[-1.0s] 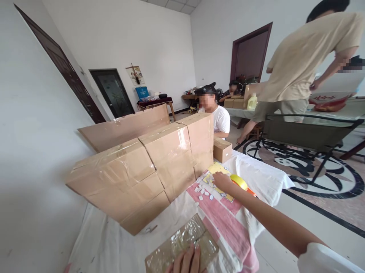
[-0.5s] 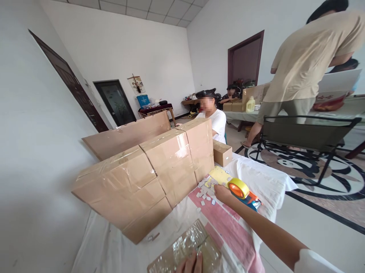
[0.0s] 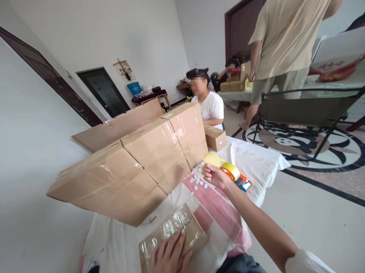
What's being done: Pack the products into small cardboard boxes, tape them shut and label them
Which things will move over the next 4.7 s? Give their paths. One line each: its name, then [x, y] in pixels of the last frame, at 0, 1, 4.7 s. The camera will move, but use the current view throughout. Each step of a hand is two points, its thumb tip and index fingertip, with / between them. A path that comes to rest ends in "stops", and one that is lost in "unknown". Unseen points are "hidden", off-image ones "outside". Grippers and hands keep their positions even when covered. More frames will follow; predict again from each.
small white label: [204, 168] [199, 217] hidden
left hand: [181, 247]/[183, 233] [186, 249]/[185, 232] [81, 220]/[73, 215]
right hand: [206, 164]/[209, 170] [198, 217]/[200, 220] unknown

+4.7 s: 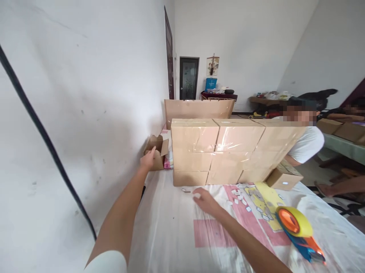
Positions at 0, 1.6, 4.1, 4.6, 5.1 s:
small cardboard box with flaps: [156, 153] [135, 260] hidden hidden [192, 227]
pink and white wipes pack: [169, 160] [167, 184] [226, 208] [219, 207] [230, 179]
left hand: [157, 155]/[155, 149] outside unknown

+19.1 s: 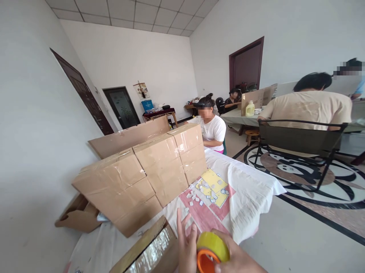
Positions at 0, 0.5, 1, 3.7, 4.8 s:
small cardboard box with flaps: [147, 252] [147, 252] [147, 252] [147, 252] [144, 261]
tape dispenser with yellow roll: [212, 256] [217, 206] stops
strip of clear tape: hidden [175, 240] [166, 250] [145, 261] [153, 249]
left hand: [190, 222]/[178, 211] [175, 244]/[169, 235] [163, 256]/[157, 243] outside outside/[153, 263]
right hand: outside/[203, 241] [210, 203]/[214, 197] [173, 227]/[172, 224] [140, 255]/[139, 256] [150, 226]/[151, 216]

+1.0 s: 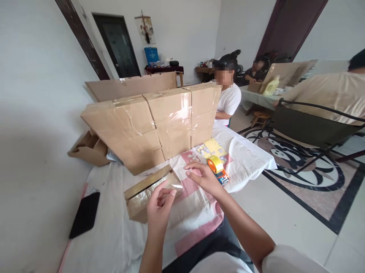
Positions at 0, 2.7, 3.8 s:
strip of clear tape: [176, 187] [157, 190] [161, 185]
left hand: [174, 189]/[167, 181] [160, 201]/[159, 212] [160, 205]/[160, 193]
right hand: [185, 172]/[183, 170] [155, 186]/[153, 186] [158, 170]/[159, 163]

